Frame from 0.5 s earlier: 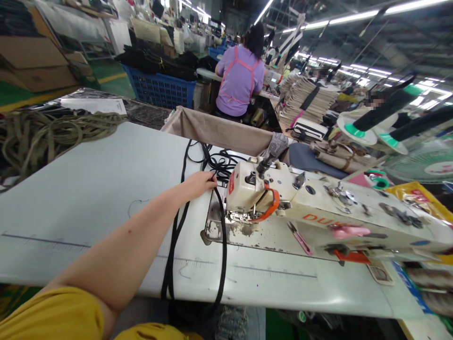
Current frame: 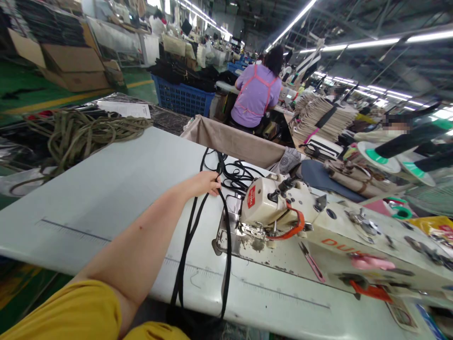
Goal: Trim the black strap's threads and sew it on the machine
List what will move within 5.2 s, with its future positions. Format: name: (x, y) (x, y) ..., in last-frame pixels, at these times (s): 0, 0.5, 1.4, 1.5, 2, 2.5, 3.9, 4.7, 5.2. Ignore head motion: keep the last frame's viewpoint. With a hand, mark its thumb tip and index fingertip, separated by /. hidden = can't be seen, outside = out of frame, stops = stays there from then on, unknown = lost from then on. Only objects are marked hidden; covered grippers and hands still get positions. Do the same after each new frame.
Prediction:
long black strap: (224, 201) (218, 200) (215, 223) (215, 225) (214, 228) (212, 225) (216, 243) (216, 244) (215, 239)
pink thread snips: (311, 262) (311, 262) (291, 266) (279, 271) (231, 250) (233, 245) (225, 254) outside outside
left hand: (223, 189)/(218, 186) (218, 182)/(212, 183) (218, 210)/(214, 204) (219, 212)/(216, 207) (220, 213)/(217, 209) (222, 216)/(220, 215) (224, 239)/(223, 238) (220, 209)/(217, 210) (215, 201)/(209, 201)

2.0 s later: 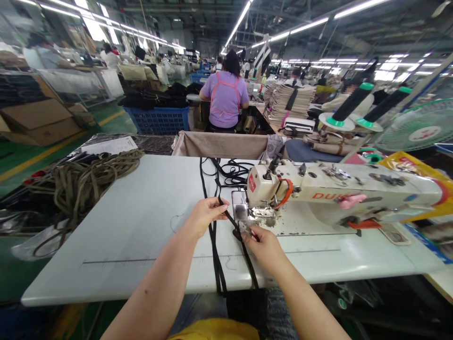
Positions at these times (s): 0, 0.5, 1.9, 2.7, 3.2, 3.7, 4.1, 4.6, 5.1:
long black strap: (231, 219) (229, 217) (237, 229) (237, 230) (235, 227) (239, 230) (252, 248) (251, 254) (250, 256)
pink thread snips: (250, 232) (250, 228) (246, 235) (293, 317) (296, 304) (304, 311) (283, 305) (273, 295) (303, 287)
left hand: (232, 206)/(228, 204) (234, 207)/(232, 207) (242, 222)/(241, 223) (231, 202)/(228, 205) (224, 198)/(219, 200) unknown
right hand: (242, 233)/(247, 243) (250, 230)/(249, 230) (235, 238)/(244, 247) (277, 325)/(289, 339) (281, 313)/(285, 326) (286, 313)/(281, 317) (270, 308)/(268, 316) (270, 290)/(267, 300) (284, 276)/(283, 284)

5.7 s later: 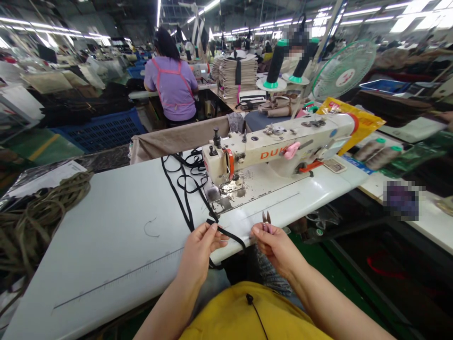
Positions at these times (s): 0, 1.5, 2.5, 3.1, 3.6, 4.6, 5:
long black strap: (216, 227) (191, 217) (202, 224) (197, 221) (182, 218) (187, 222) (207, 228)
pink thread snips: (267, 222) (274, 199) stops
left hand: (220, 222)/(219, 231) (177, 229)/(181, 214) (199, 210)/(202, 213) (181, 206)/(180, 208) (154, 206)/(153, 204) unknown
right hand: (253, 226)/(255, 235) (218, 296)/(209, 267) (241, 273)/(250, 284) (268, 265)/(271, 272) (277, 261)/(277, 267) (288, 255)/(284, 259) (288, 268)/(286, 274)

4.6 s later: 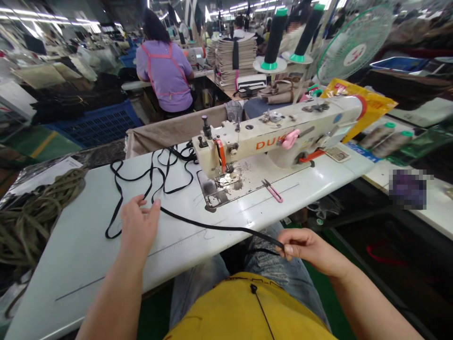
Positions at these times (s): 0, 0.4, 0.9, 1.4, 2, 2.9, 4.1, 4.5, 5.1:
long black strap: (180, 217) (201, 223) (191, 221) (192, 219) (201, 216) (214, 214) (217, 187) (220, 193) (221, 195)
right hand: (284, 249)/(280, 252) (283, 263)/(281, 268) (244, 222)/(248, 195) (222, 267)/(208, 284) (228, 244)/(212, 237) (249, 255)/(231, 249) (225, 199)/(217, 195) stops

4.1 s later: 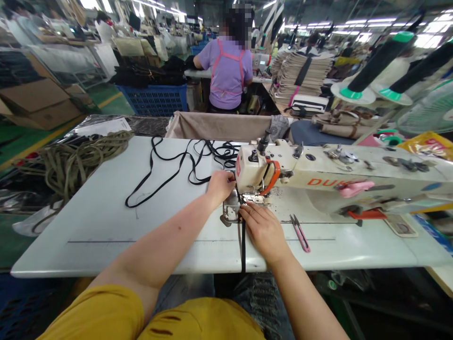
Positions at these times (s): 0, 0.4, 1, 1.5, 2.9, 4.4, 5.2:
long black strap: (240, 201) (241, 209) (241, 212) (243, 214) (244, 212) stops
left hand: (235, 181)/(235, 184) (231, 197)/(238, 195) (233, 203)/(241, 198) (236, 223)/(238, 201) (234, 190)/(231, 190) (232, 192)/(233, 197) (220, 180)/(222, 182)

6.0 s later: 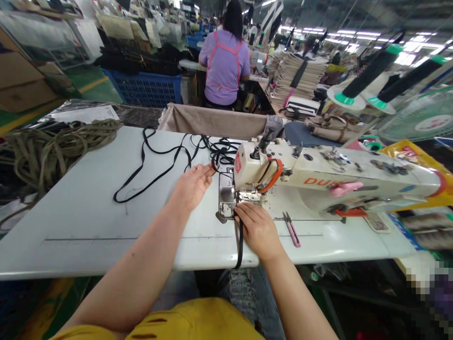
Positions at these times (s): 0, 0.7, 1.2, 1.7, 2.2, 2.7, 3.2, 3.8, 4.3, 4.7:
long black strap: (239, 208) (235, 198) (224, 193) (218, 190) (187, 196) (177, 229) (189, 244) (190, 245) (195, 247) (175, 215)
pink thread snips: (292, 230) (292, 230) (292, 230) (292, 230) (295, 227) (255, 227) (226, 239) (211, 237) (217, 234) (254, 227)
left hand: (206, 165)/(205, 168) (205, 166)/(202, 159) (204, 166)/(203, 162) (192, 175)/(192, 174) (156, 194)/(161, 195) (173, 217)/(176, 219) (196, 239)/(198, 234) (198, 233)/(193, 237) (202, 237)/(196, 241) (170, 202)/(167, 200)
right hand: (238, 217)/(231, 208) (244, 215)/(238, 204) (240, 259)/(244, 238) (225, 280)/(221, 275) (289, 226)/(294, 221) (254, 231)/(254, 231) (220, 242)/(222, 246) (212, 242)/(213, 247) (219, 236)/(220, 243) (252, 229)/(254, 232)

